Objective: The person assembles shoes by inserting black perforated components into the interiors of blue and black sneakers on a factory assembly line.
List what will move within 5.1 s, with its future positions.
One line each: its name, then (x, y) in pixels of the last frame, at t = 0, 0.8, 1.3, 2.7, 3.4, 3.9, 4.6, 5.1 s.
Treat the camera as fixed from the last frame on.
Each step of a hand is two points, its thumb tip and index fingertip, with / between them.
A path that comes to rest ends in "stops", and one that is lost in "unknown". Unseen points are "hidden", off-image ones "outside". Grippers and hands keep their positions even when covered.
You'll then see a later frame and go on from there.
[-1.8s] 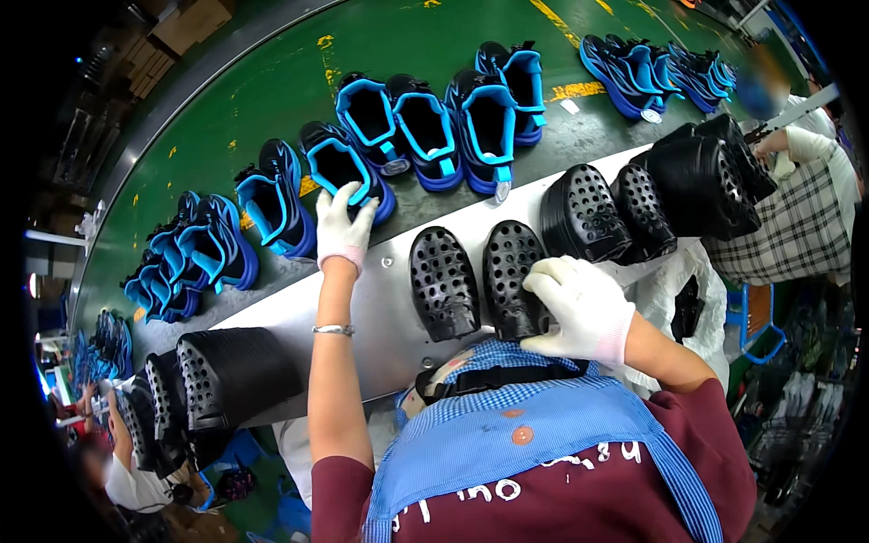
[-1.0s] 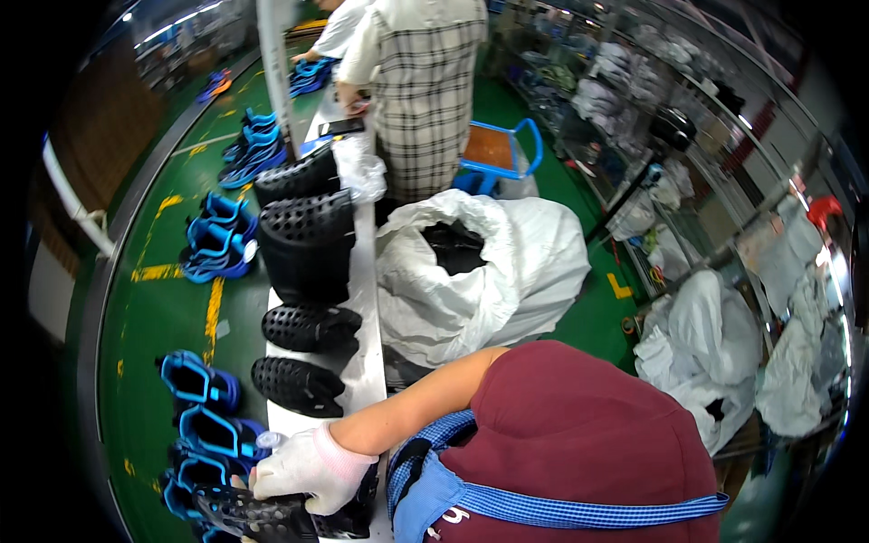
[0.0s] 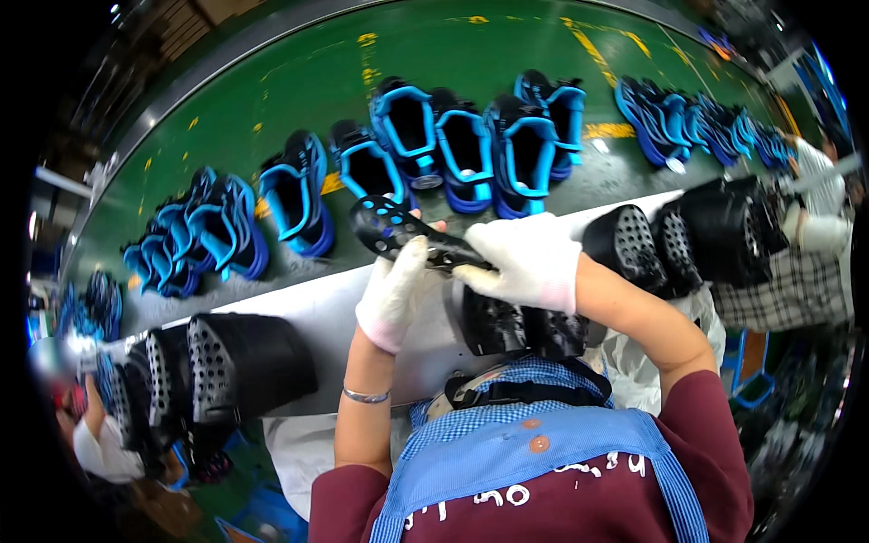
blue and black sneaker: (369, 168) (343, 167) (342, 171) (342, 170) (329, 169) hidden hidden hidden
blue and black sneaker: (462, 152) (462, 152) (462, 152) (462, 152) (457, 143) (502, 117) stops
black perforated shoe insert: (410, 238) (369, 132) hidden hidden hidden hidden hidden hidden
left hand: (417, 242)/(423, 214) (371, 177)/(366, 178) (403, 215)/(394, 212) (385, 206)/(370, 222) (348, 194)/(327, 176) (416, 154)/(411, 147) (595, 185)/(588, 164) (583, 188)/(575, 162)
right hand: (463, 271)/(493, 255) (383, 106)/(424, 120) (364, 179)/(380, 170) (371, 181)/(391, 172) (480, 184)/(486, 172) (616, 267)/(623, 262) (510, 319)/(525, 287) (522, 318)/(534, 294)

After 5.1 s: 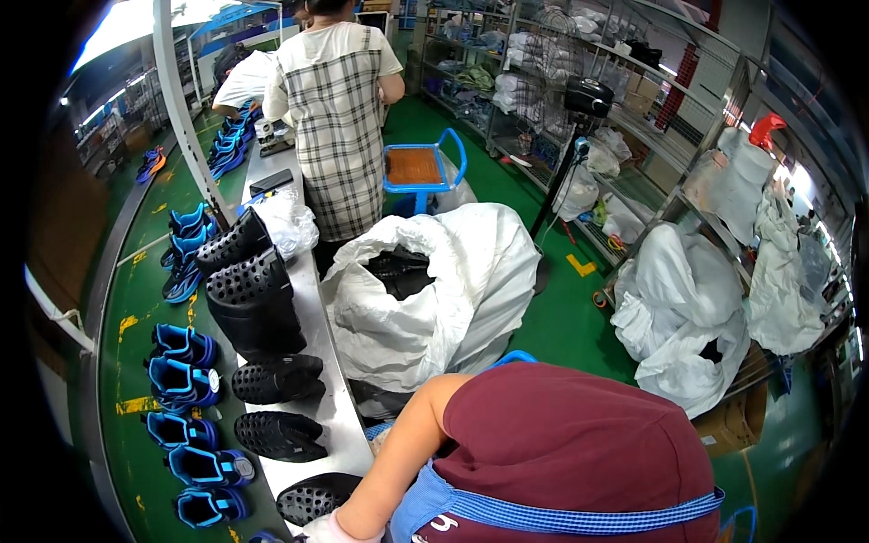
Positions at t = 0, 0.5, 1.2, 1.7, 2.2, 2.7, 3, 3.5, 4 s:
left hand: (245, 505)/(228, 499) outside outside outside outside (263, 540)/(259, 541) (270, 539)/outside outside outside
right hand: outside outside outside outside outside/(233, 531) outside/(227, 536) outside outside outside

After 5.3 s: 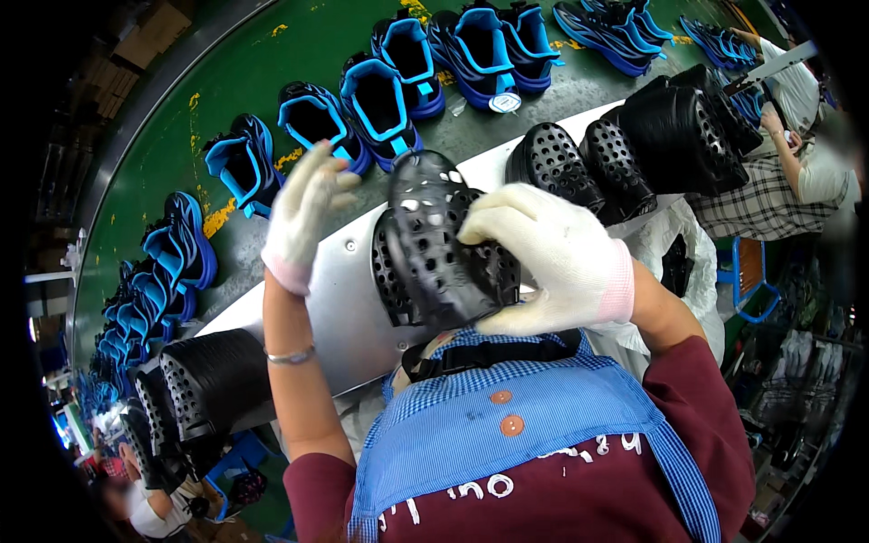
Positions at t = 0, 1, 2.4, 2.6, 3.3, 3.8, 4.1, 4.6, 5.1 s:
blue and black sneaker: (323, 126) (323, 126) (303, 118) (298, 129) (297, 144) stops
black perforated shoe insert: (437, 238) (342, 169) hidden hidden hidden hidden hidden hidden hidden
black perforated shoe insert: hidden (422, 258) (422, 258) (422, 258) (438, 240) (429, 239) (412, 226) (403, 161) (392, 92)
left hand: (323, 167)/(334, 149) (303, 171)/(304, 153) (363, 167)/(349, 166) (358, 171)/(341, 173) (320, 173)/(301, 147) (359, 198)/(387, 184) (359, 186)/(387, 161) (352, 159)/(363, 150) (419, 143)/(410, 130)
right hand: (488, 313)/(479, 239) (357, 200)/(369, 155) (313, 127)/(307, 119) (307, 143)/(319, 135) (463, 302)/(459, 264) (485, 292)/(472, 238) (469, 263)/(442, 195) (446, 184)/(453, 154) (406, 79)/(433, 70)

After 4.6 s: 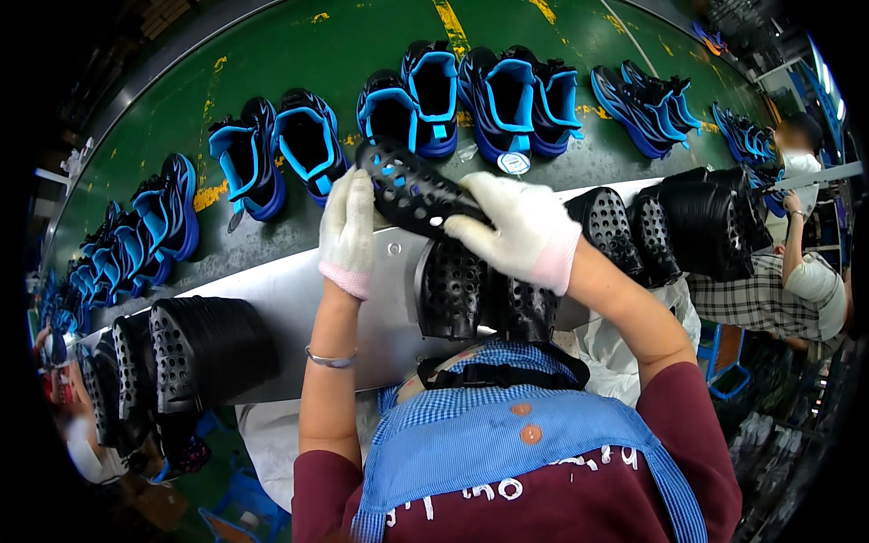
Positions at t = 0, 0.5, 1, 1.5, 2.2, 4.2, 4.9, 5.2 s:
blue and black sneaker: (387, 114) (395, 121) (385, 117) (381, 118) (388, 132) (350, 124) stops
blue and black sneaker: (432, 95) (432, 95) (432, 95) (432, 95) (432, 95) (432, 95) (432, 95) (416, 114)
black perforated shoe insert: (418, 193) (422, 118) hidden hidden hidden hidden hidden hidden
black perforated shoe insert: hidden (544, 285) (544, 285) (544, 285) (544, 285) (551, 194) (485, 173) (482, 137)
left hand: (369, 180)/(381, 171) (435, 175)/(429, 159) (437, 182)/(429, 169) (446, 188)/(427, 177) (430, 182)/(404, 187) (483, 191)/(491, 148) (478, 176)/(467, 160) (468, 179)/(455, 151)
right hand: (456, 228)/(469, 199) (442, 111)/(469, 107) (415, 151)/(429, 138) (412, 143)/(405, 140) (471, 185)/(477, 183) (537, 242)/(539, 203) (523, 195)/(548, 190) (505, 134)/(530, 132)

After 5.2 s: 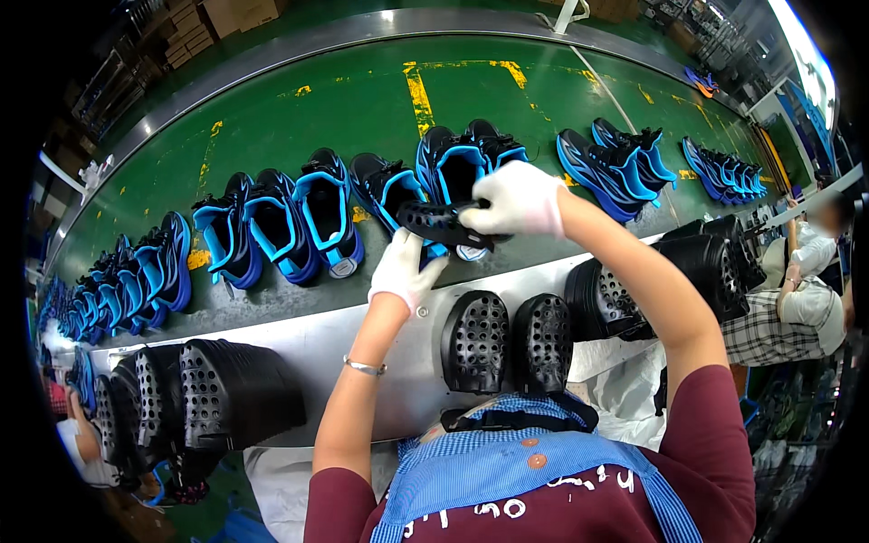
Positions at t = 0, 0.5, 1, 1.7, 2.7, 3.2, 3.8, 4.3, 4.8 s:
blue and black sneaker: (391, 197) (383, 195) (380, 191) (366, 196) stops
blue and black sneaker: (452, 170) (452, 170) (452, 170) (452, 170) (452, 170) (452, 170) (452, 170) (463, 200) (446, 193)
black perforated shoe insert: (478, 341) (478, 341) (478, 341) (492, 341) (520, 339) (496, 314) (518, 231) (485, 209) hidden
left hand: (439, 259)/(428, 232) (433, 257)/(422, 252) (426, 263)/(414, 263) (382, 245)/(368, 230) (454, 264)/(439, 239) (461, 257)/(471, 233) (486, 258)/(478, 227) (494, 259)/(484, 259) (493, 261)/(479, 254)
right hand: (465, 219)/(493, 213) (406, 221)/(403, 219) (384, 209)/(383, 206) (508, 368)/(505, 327) (526, 389)/(537, 355) (524, 364)/(525, 301) (539, 239)/(553, 230) (507, 217)/(521, 216) (471, 216)/(462, 208)

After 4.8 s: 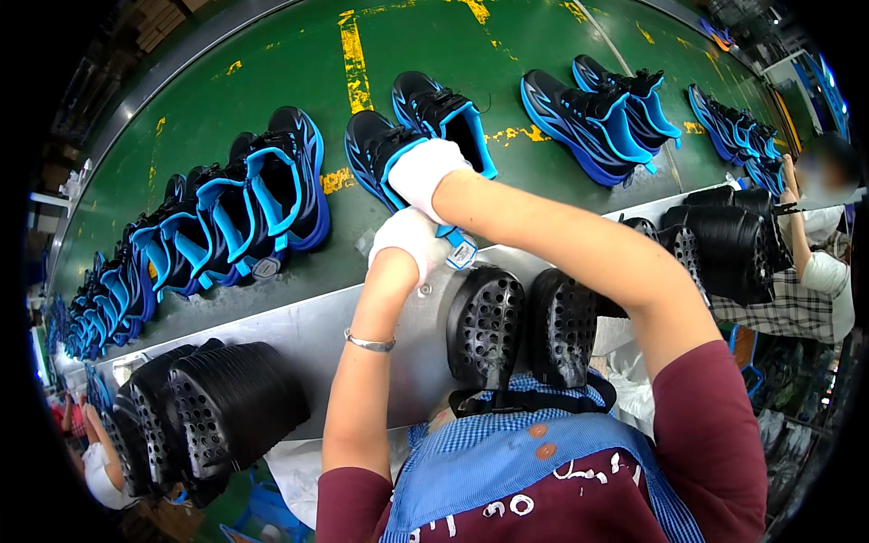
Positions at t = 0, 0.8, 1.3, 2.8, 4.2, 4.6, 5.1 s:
blue and black sneaker: (386, 163) (378, 160) (368, 173) (374, 176) stops
blue and black sneaker: (445, 122) (445, 122) (445, 122) (445, 122) (415, 128) (413, 127) (419, 157)
black perforated shoe insert: (566, 329) (566, 329) (606, 336) (537, 228) hidden hidden hidden
left hand: (453, 239)/(437, 228) (454, 230)/(435, 209) (406, 229)/(390, 208) (537, 237)/(523, 202) (457, 206)/(454, 195) (460, 196)/(433, 201) (443, 202)/(427, 196)
right hand: (419, 187)/(408, 178) (406, 172)/(400, 163) (581, 368)/(583, 312) (552, 278)/(572, 242) (416, 149)/(414, 143) (415, 139)/(413, 134) (514, 352)/(510, 307)

